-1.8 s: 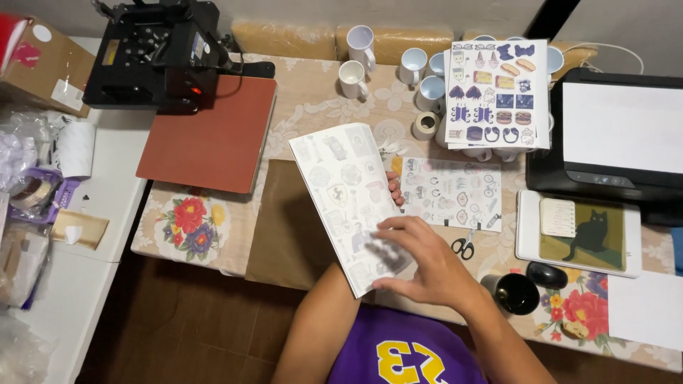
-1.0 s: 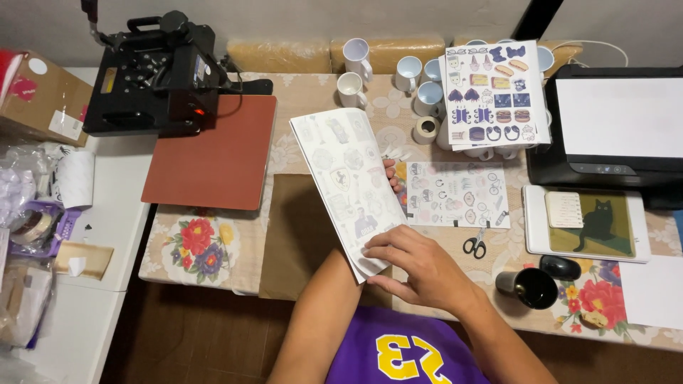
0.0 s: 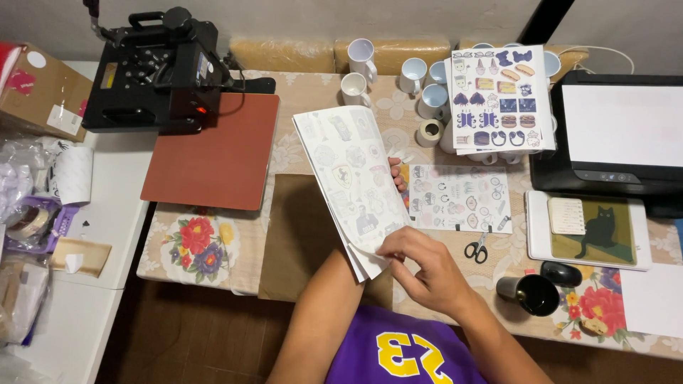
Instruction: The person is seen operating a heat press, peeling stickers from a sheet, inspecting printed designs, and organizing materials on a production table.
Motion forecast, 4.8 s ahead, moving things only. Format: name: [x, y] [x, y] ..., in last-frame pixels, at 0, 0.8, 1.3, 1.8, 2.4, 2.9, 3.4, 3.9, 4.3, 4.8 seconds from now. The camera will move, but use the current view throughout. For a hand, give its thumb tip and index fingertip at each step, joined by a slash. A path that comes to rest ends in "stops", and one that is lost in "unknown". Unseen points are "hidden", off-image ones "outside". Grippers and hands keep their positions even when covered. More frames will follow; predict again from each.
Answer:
stack of faintly printed transfer sheets: [352, 189] [359, 184] [363, 182] [366, 181] [366, 181] [366, 184] [374, 180] [400, 179] [411, 175] [416, 173]
left hand: [398, 158]/[395, 170] [404, 160]/[394, 171] [407, 161]/[404, 171] [390, 175]/[395, 184] [372, 176]/[383, 184] [364, 173]/[378, 181] [394, 144]/[407, 157] [390, 142]/[393, 157] [390, 142]/[393, 157] [391, 137]/[394, 151]
right hand: [392, 254]/[379, 255] [360, 288]/[363, 275] [362, 287]/[363, 278] [363, 289]/[362, 281] [365, 291]/[365, 280] [396, 240]/[402, 222] [373, 236]/[401, 188] [406, 230]/[416, 187] [425, 221]/[424, 180] [435, 217]/[425, 178]

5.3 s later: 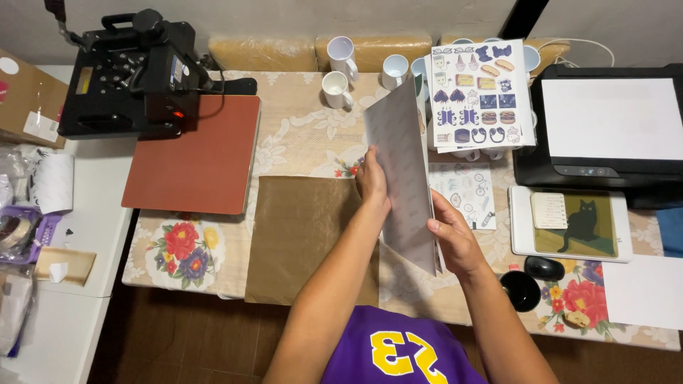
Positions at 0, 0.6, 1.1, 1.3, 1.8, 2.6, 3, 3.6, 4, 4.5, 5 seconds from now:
stack of faintly printed transfer sheets: [403, 177] [403, 176] [399, 177] [393, 176] [361, 187] [358, 201] [360, 204] [370, 228] [374, 229] [355, 231] [332, 242]
left hand: [375, 143]/[381, 156] [378, 142]/[383, 155] [379, 138]/[381, 153] [380, 139]/[383, 156] [376, 141]/[385, 156] [338, 176]/[358, 180] [329, 180]/[352, 181] [333, 179]/[361, 177] [328, 186]/[361, 180] [306, 214]/[322, 207] [308, 225]/[307, 218]
right hand: [428, 222]/[416, 183] [427, 221]/[414, 183] [415, 225]/[408, 184] [402, 231]/[402, 186] [364, 267]/[369, 217] [393, 244]/[399, 213] [409, 221]/[425, 190] [415, 191]/[426, 188] [413, 192]/[425, 187] [390, 203]/[399, 198] [368, 249]/[376, 238]

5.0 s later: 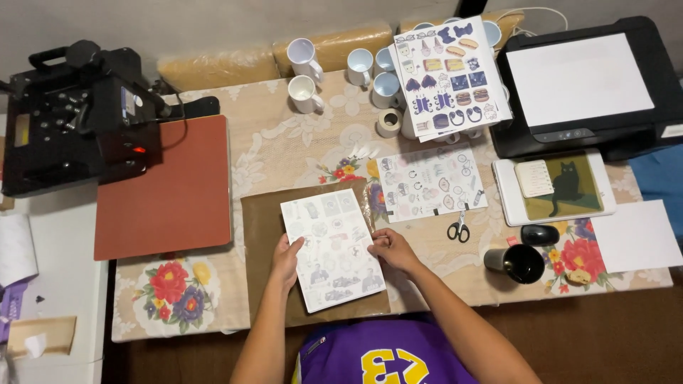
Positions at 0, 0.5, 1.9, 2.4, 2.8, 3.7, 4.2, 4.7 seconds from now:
white sheet with color test print: [577, 81] [577, 81] [577, 81] [578, 84] outside [560, 82] [560, 82] hidden
left hand: [303, 237]/[301, 230] [309, 238]/[299, 235] [346, 261]/[327, 251] [400, 275]/[391, 261] [402, 276]/[392, 263] [397, 303]/[390, 290] outside/[300, 378] outside
right hand: [369, 249]/[374, 236] [372, 264]/[373, 252] [513, 145]/[544, 109] [551, 113]/[550, 111] outside [518, 161]/[526, 138] outside outside

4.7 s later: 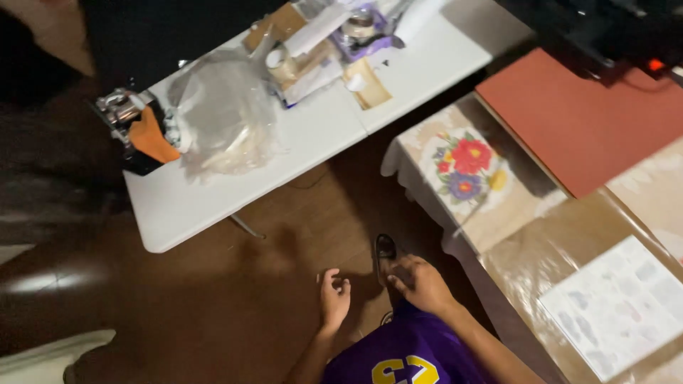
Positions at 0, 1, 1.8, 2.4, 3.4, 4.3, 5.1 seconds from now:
clear plastic sleeve of papers with blue squares: [315, 75] [315, 75] [314, 71] [308, 73] [309, 67] [298, 51] [299, 55]
left hand: [344, 279]/[339, 271] [304, 125]/[293, 112] [290, 91]/[290, 92] [279, 96]/[276, 89] [291, 97]/[290, 93] [289, 82]/[286, 82] [298, 90]/[293, 89]
right hand: [390, 278]/[391, 271] [328, 102]/[336, 102] [347, 86]/[351, 90] [348, 87]/[350, 88] [322, 71]/[345, 89] [292, 74]/[298, 75] [294, 71]/[305, 69]

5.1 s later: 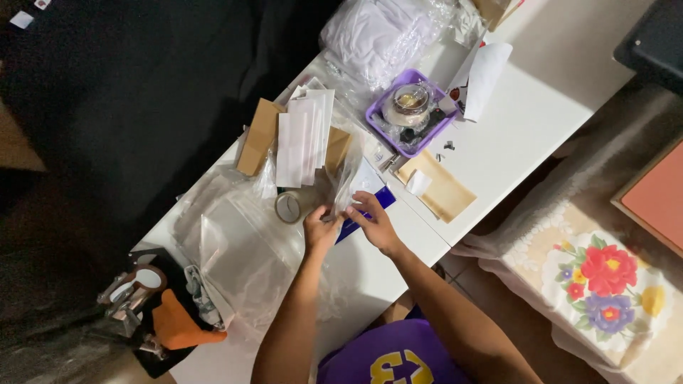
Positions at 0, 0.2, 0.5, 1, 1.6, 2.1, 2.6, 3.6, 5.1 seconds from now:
clear plastic sleeve of papers with blue squares: [346, 181] [348, 187] [357, 194] [353, 196] [353, 197] [356, 211] [363, 197] [305, 182] [313, 202]
bunch of white paper strips: [304, 137] [304, 137] [304, 137] [304, 137] [293, 55] [305, 54] [306, 73] outside [238, 16]
brown cardboard piece: [259, 137] [259, 137] [259, 137] [259, 137] [259, 137] [259, 137] [259, 137] [258, 67] [261, 113]
left hand: [347, 212]/[337, 208] [351, 220]/[347, 214] [350, 222]/[343, 215] [325, 197]/[316, 193] [351, 158]/[344, 132] [357, 189]/[350, 169] [362, 207]/[356, 191] [332, 129]/[332, 125] [317, 185]/[324, 161]
right hand: [348, 208]/[355, 193] [349, 210]/[356, 199] [375, 201]/[380, 198] [385, 191]/[398, 179] [364, 181]/[383, 169] [362, 187]/[370, 177] [358, 167]/[363, 155] [308, 190]/[307, 176] [339, 175]/[353, 166]

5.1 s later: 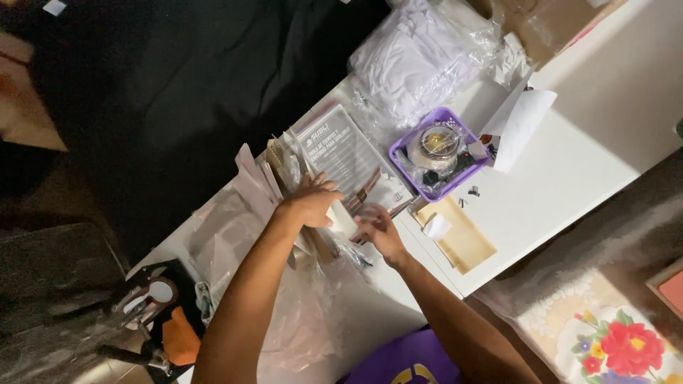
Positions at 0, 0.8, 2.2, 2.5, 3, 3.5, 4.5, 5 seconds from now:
clear plastic sleeve of papers with blue squares: [326, 240] [327, 248] [335, 248] [336, 248] stops
gray labeled paper pack: [350, 165] [350, 165] [351, 174] [350, 171] [343, 168] [323, 163] stops
white sheet with round printed designs: [337, 215] [335, 184] [303, 174] [301, 174] [302, 171] hidden hidden hidden
cream illustrated print: hidden hidden hidden hidden hidden [361, 173] [341, 151] [344, 153]
left hand: [331, 224]/[341, 198] [320, 228]/[331, 203] [327, 219]/[332, 209] [330, 218]/[342, 183] [335, 211]/[342, 177] [347, 188]/[337, 193] [337, 186]/[333, 169] [335, 185]/[333, 179]
right hand: [355, 218]/[371, 205] [372, 215]/[392, 196] [386, 206]/[408, 193] [388, 204]/[401, 207] [382, 206]/[382, 200] [351, 231]/[349, 225] [382, 205]/[387, 200] [383, 199]/[385, 195]

